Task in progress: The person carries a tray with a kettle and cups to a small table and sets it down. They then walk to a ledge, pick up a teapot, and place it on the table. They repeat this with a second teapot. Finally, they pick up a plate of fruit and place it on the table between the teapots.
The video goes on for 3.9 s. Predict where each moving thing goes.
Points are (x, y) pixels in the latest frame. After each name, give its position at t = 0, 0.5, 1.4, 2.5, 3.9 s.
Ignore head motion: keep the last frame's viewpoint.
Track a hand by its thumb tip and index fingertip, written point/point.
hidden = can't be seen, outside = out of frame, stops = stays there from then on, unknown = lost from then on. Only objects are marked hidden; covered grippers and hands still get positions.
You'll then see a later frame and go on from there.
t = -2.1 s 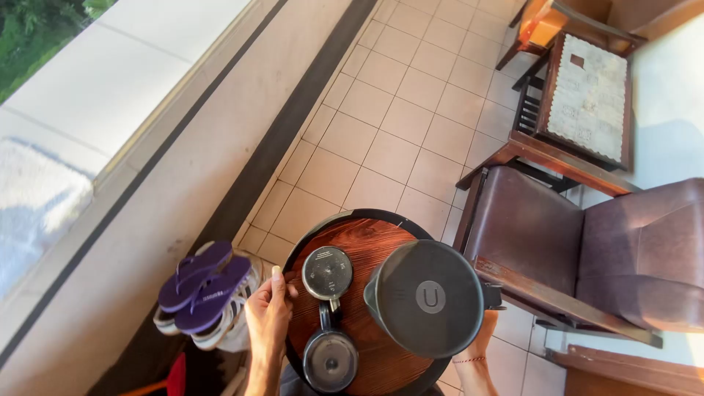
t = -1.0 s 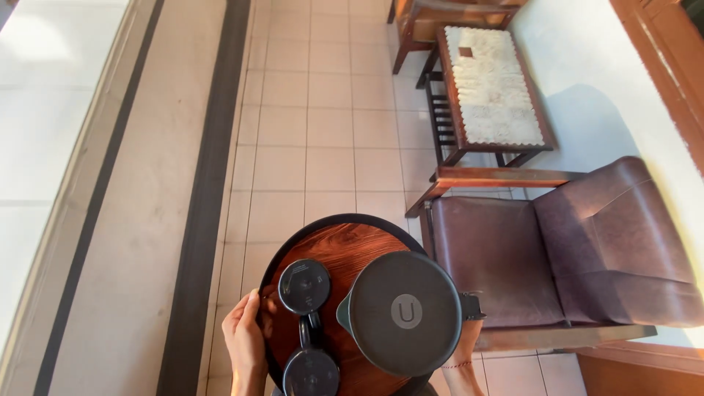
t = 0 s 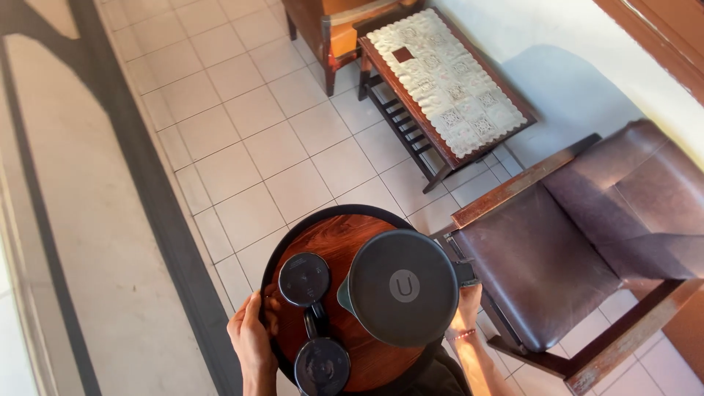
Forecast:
round wooden tray with black kettle and cups: (351, 299) (349, 164) (371, 7) (479, 1) (474, 62)
left hand: (253, 294)/(273, 287) (274, 135)/(290, 141) outside outside (459, 39)/(460, 44)
right hand: (444, 276)/(446, 279) (434, 169)/(434, 175) (434, 58)/(428, 58) (515, 32)/(503, 37) (481, 88)/(483, 96)

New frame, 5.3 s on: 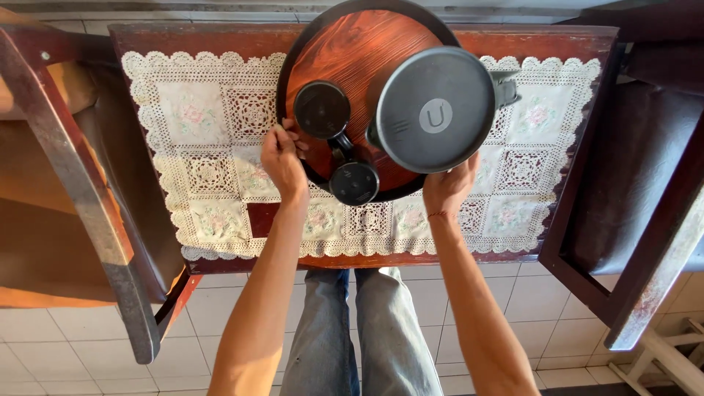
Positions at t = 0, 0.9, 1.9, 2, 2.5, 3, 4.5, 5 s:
round wooden tray with black kettle and cups: (374, 99) (365, 104) (361, 96) (361, 97) (362, 91) (362, 91) (365, 103) (366, 105)
left hand: (284, 130)/(295, 127) (285, 199)/(289, 196) (270, 126)/(272, 120) (270, 124)/(274, 120) (268, 117)/(272, 112) (271, 123)/(272, 110) (276, 134)/(276, 123) (279, 138)/(279, 126)
right hand: (441, 149)/(443, 145) (458, 114)/(478, 94) (445, 127)/(456, 107) (445, 128)/(457, 107) (448, 119)/(462, 96) (450, 118)/(463, 96) (449, 129)/(466, 109) (449, 129)/(464, 109)

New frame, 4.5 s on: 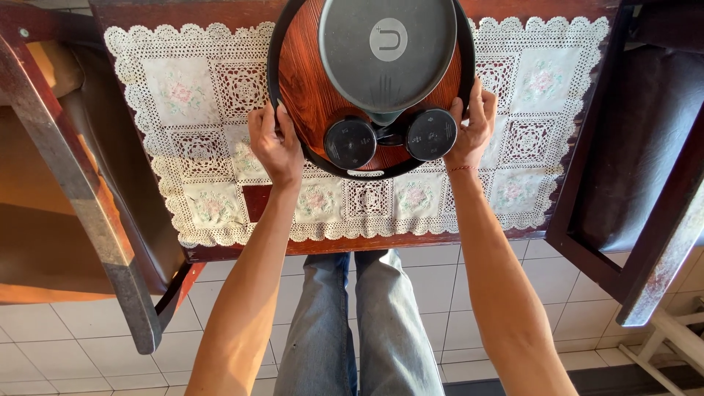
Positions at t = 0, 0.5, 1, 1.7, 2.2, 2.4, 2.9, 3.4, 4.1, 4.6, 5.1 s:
left hand: (282, 108)/(282, 96) (285, 112)/(285, 100) (258, 166)/(277, 160) (197, 382)/(236, 387) outside outside outside outside outside outside outside
right hand: (457, 97)/(474, 75) (457, 97)/(472, 75) (469, 156)/(460, 150) outside/(521, 385) outside outside outside outside outside outside outside

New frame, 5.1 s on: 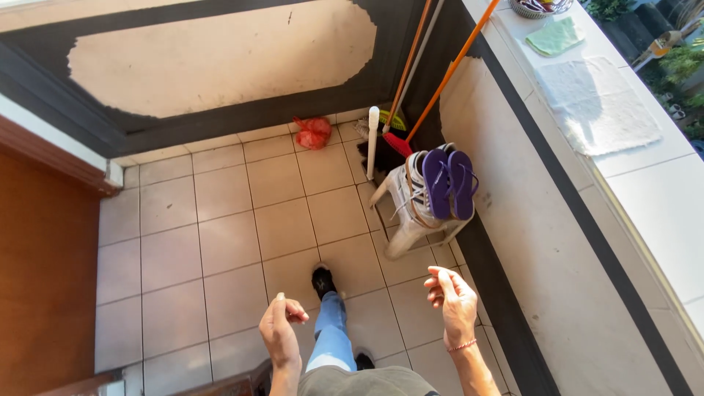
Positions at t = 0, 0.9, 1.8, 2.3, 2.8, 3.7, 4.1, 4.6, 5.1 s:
white metal-lidded teapot with blue-rimmed saucer: hidden outside outside outside outside outside outside outside (382, 17)
left hand: (279, 297)/(294, 314) (263, 88)/(272, 101) outside outside outside outside outside outside outside
right hand: (442, 273)/(431, 270) (383, 109)/(376, 112) outside/(398, 3) outside outside outside outside outside (392, 12)/(391, 25)

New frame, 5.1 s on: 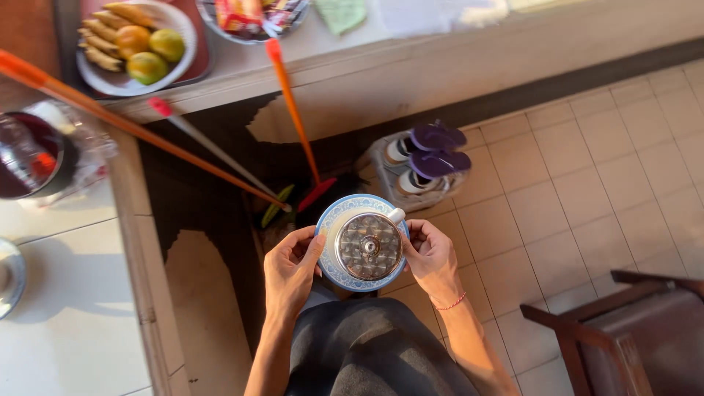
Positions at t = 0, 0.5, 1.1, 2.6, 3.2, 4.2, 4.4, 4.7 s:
white metal-lidded teapot with blue-rimmed saucer: (364, 244) (487, 280) (607, 265) outside outside outside outside outside
left hand: (322, 236)/(322, 229) (465, 253)/(459, 247) (614, 226)/(599, 222) outside outside outside outside outside
right hand: (397, 233)/(396, 231) (525, 290)/(517, 284) (626, 292)/(619, 287) outside outside outside outside outside

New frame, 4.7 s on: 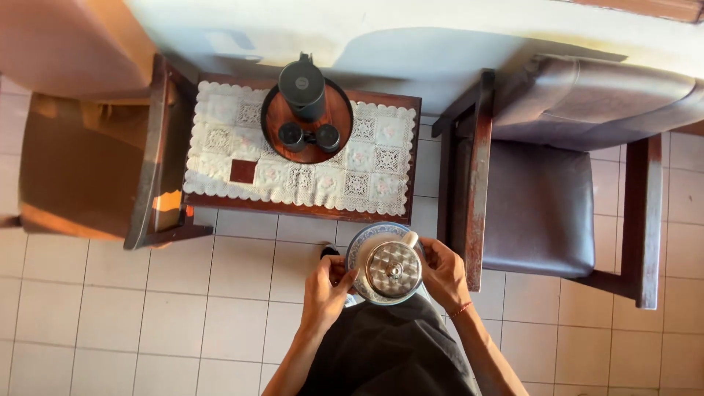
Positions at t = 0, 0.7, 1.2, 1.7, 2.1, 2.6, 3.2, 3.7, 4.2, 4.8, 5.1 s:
white metal-lidded teapot with blue-rimmed saucer: (388, 265) (393, 177) (375, 160) (367, 157) stops
left hand: (356, 269)/(350, 265) (370, 183)/(364, 184) (358, 167)/(353, 167) (353, 166)/(347, 166) (352, 165)/(348, 166) (351, 165)/(348, 163) (351, 167)/(346, 166) (340, 179)/(339, 183) (326, 165)/(330, 168) (322, 133)/(329, 132) (324, 132)/(335, 138)
right hand: (410, 252)/(414, 242) (415, 154)/(413, 149) (388, 139)/(388, 135) (376, 141)/(375, 137) (374, 139)/(372, 134) (373, 139)/(372, 134) (373, 140)/(372, 135) (389, 147)/(389, 144) (392, 157)/(390, 154) (446, 141)/(441, 133) (476, 136)/(468, 129)

